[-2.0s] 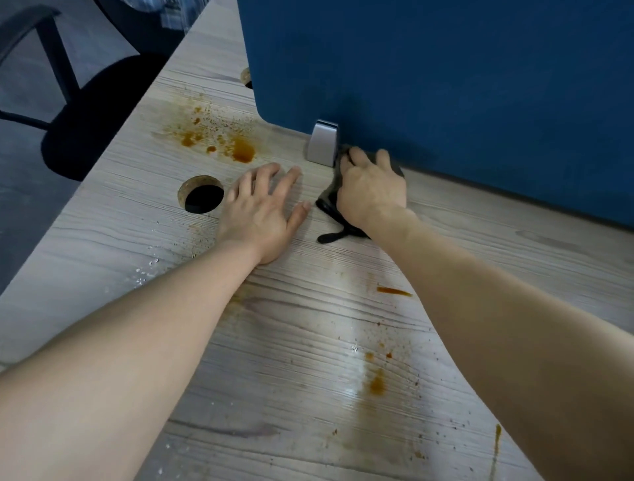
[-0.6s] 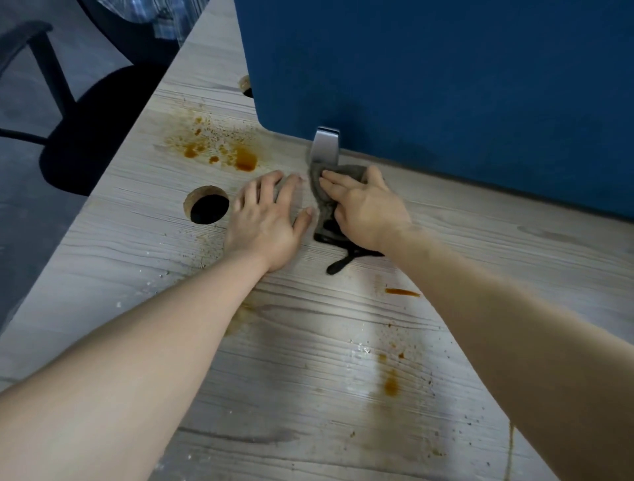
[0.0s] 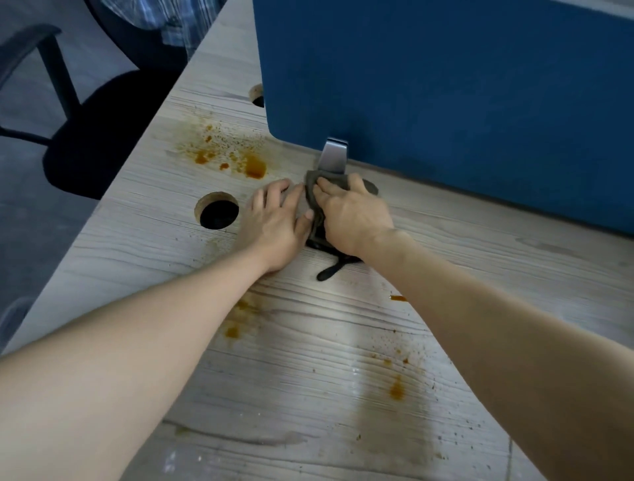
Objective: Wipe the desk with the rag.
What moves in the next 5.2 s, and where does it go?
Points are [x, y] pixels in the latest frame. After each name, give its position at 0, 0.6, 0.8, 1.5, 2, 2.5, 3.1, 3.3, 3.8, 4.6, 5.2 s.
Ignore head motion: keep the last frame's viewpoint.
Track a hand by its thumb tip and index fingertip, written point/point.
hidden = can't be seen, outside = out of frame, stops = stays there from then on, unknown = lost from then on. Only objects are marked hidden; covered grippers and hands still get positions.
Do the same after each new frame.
gray-brown rag with black loop: [335, 212] [319, 216] [398, 218] [419, 231] [438, 242] [482, 239] [519, 302] [557, 289] [566, 302] [573, 322] [560, 374]
left hand: [307, 208]/[297, 178] [264, 206]/[268, 180] [291, 208]/[298, 179] [342, 242]/[349, 214] [344, 238]/[352, 209] [343, 236]/[353, 209] [455, 288]/[473, 255] [484, 311]/[484, 271] [483, 319]/[482, 277] [483, 318]/[479, 275] [603, 364]/[562, 313]
right hand: [323, 208]/[314, 179] [309, 210]/[304, 176] [386, 209]/[385, 177] [394, 231]/[402, 199] [416, 242]/[427, 209] [460, 238]/[469, 208] [497, 305]/[504, 265] [535, 289]/[542, 254] [548, 307]/[545, 267] [552, 326]/[554, 284] outside/[628, 389]

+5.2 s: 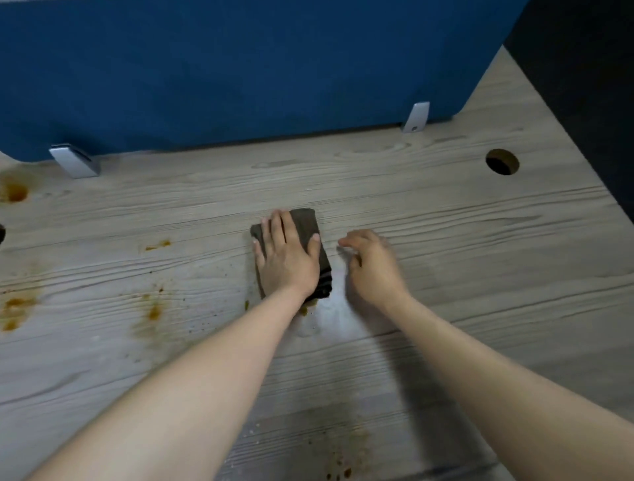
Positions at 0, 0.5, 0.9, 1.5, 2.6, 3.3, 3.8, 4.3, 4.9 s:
gray-brown rag with black loop: [292, 252] [311, 279] [279, 244] [267, 266] [315, 296] [356, 282] [326, 345] [300, 377] [299, 378]
left hand: [312, 232]/[281, 208] [338, 266]/[327, 228] [301, 232]/[286, 201] [289, 250]/[270, 218] [336, 280]/[318, 243] [379, 277]/[381, 237] [355, 337]/[350, 292] [320, 365]/[308, 319] [320, 370]/[312, 323]
right hand: [355, 256]/[338, 242] [359, 257]/[346, 237] [359, 262]/[346, 239] [357, 265]/[346, 241] [394, 272]/[385, 255] [414, 287]/[404, 274] [399, 344]/[388, 325] [398, 391]/[391, 364] [402, 398]/[392, 368]

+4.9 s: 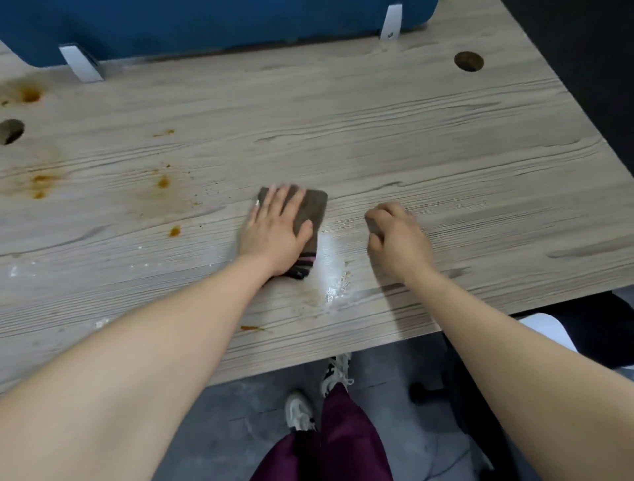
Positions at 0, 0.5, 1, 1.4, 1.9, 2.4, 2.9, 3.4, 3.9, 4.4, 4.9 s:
gray-brown rag with black loop: [290, 229] [343, 274] [366, 295] [313, 304] [282, 313] [258, 323] [250, 316] [255, 259] [233, 200] [224, 196] [233, 202]
left hand: [307, 218]/[300, 184] [361, 267]/[359, 225] [395, 290]/[386, 246] [339, 290]/[314, 254] [306, 296]/[275, 263] [281, 303]/[251, 270] [274, 295]/[241, 264] [270, 241]/[250, 211] [251, 186]/[235, 158] [240, 182]/[223, 157] [252, 187]/[238, 158]
right hand: [376, 234]/[369, 217] [409, 265]/[402, 253] [416, 274]/[408, 259] [398, 282]/[387, 267] [400, 282]/[389, 271] [346, 296]/[335, 276] [345, 299]/[335, 278] [317, 266]/[310, 247] [292, 215]/[291, 203] [282, 215]/[282, 200] [287, 204]/[281, 191]

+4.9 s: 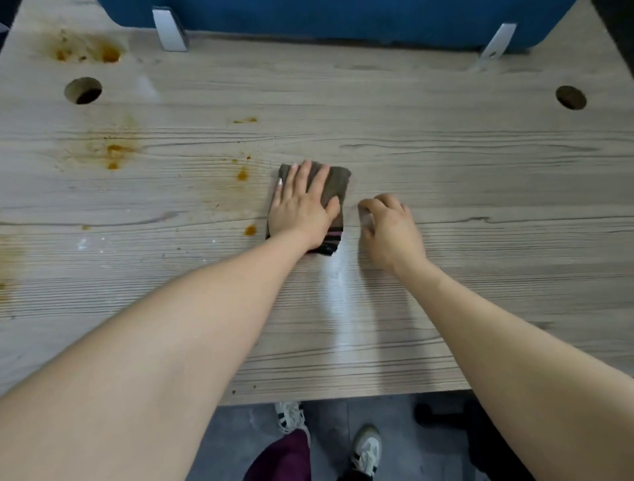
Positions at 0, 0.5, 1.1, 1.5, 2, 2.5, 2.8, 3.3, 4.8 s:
gray-brown rag with black loop: [310, 207] [322, 209] [294, 163] [300, 159] [270, 96] [230, 74] [230, 71] [213, 70] [217, 113]
left hand: [334, 196]/[323, 162] [347, 199]/[334, 165] [312, 151]/[301, 119] [318, 148]/[306, 112] [296, 96]/[283, 68] [254, 74]/[240, 48] [262, 83]/[244, 57] [230, 79]/[229, 54] [238, 127]/[238, 99]
right hand: [371, 221]/[363, 205] [387, 219]/[380, 209] [360, 157]/[352, 150] [347, 122]/[338, 117] [342, 113]/[336, 107] [314, 106]/[308, 100] [301, 104]/[298, 99] [304, 106]/[297, 99] [294, 133]/[288, 120]

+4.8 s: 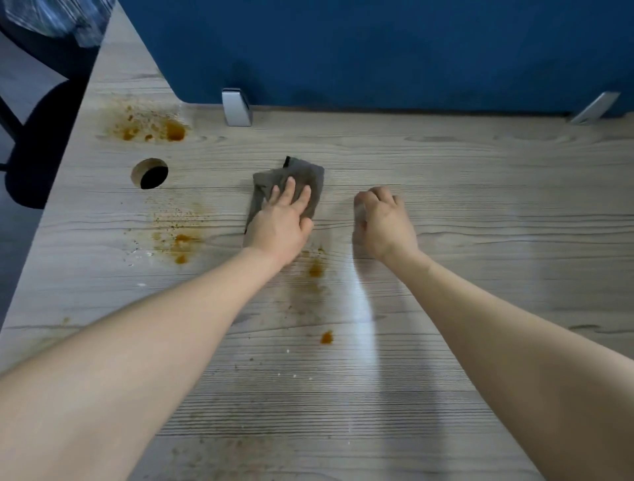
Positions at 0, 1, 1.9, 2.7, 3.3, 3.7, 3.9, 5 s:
gray-brown rag with black loop: [285, 197] [306, 257] [426, 255] [359, 293] [341, 330] [311, 276] [303, 264] [295, 267]
left hand: [308, 213]/[306, 181] [302, 243]/[311, 234] [376, 203]/[367, 200] [332, 272]/[350, 256] [338, 324]/[336, 292] [332, 292]/[334, 251] [330, 279]/[326, 238] [325, 273]/[312, 240]
right hand: [367, 219]/[359, 202] [344, 237]/[339, 232] [488, 230]/[501, 222] [394, 305]/[373, 287] [379, 299]/[362, 288] [385, 293]/[371, 273] [381, 295]/[369, 266] [382, 293]/[370, 266]

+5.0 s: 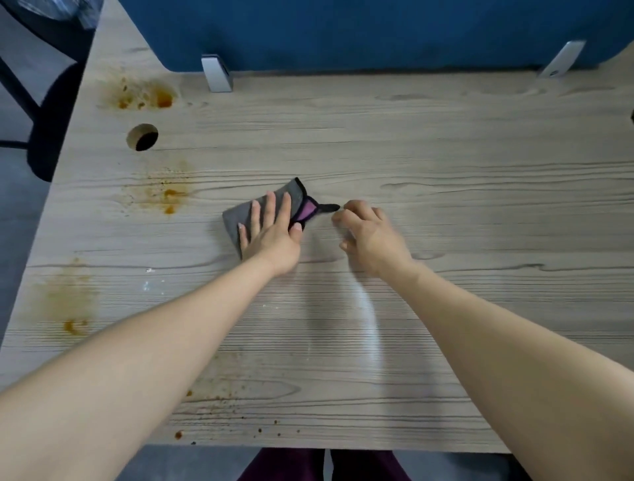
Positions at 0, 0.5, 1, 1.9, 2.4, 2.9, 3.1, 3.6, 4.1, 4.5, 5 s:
gray-brown rag with black loop: [267, 215] [242, 192] [255, 191] [264, 187] [266, 190] [269, 193] [285, 217] [248, 242] [274, 246] [316, 273] [323, 283]
left hand: [294, 220]/[284, 192] [270, 191]/[274, 164] [281, 191]/[286, 162] [293, 188]/[296, 159] [296, 195]/[295, 161] [300, 194]/[297, 162] [316, 221]/[317, 188] [278, 232]/[266, 202] [307, 244]/[298, 211] [350, 283]/[352, 246] [359, 291]/[358, 251]
right hand: [345, 238]/[335, 215] [342, 227]/[338, 212] [339, 228]/[339, 215] [338, 228]/[339, 214] [339, 227]/[340, 214] [341, 228]/[344, 212] [341, 228]/[346, 212] [377, 237]/[373, 224] [383, 267]/[378, 254] stops

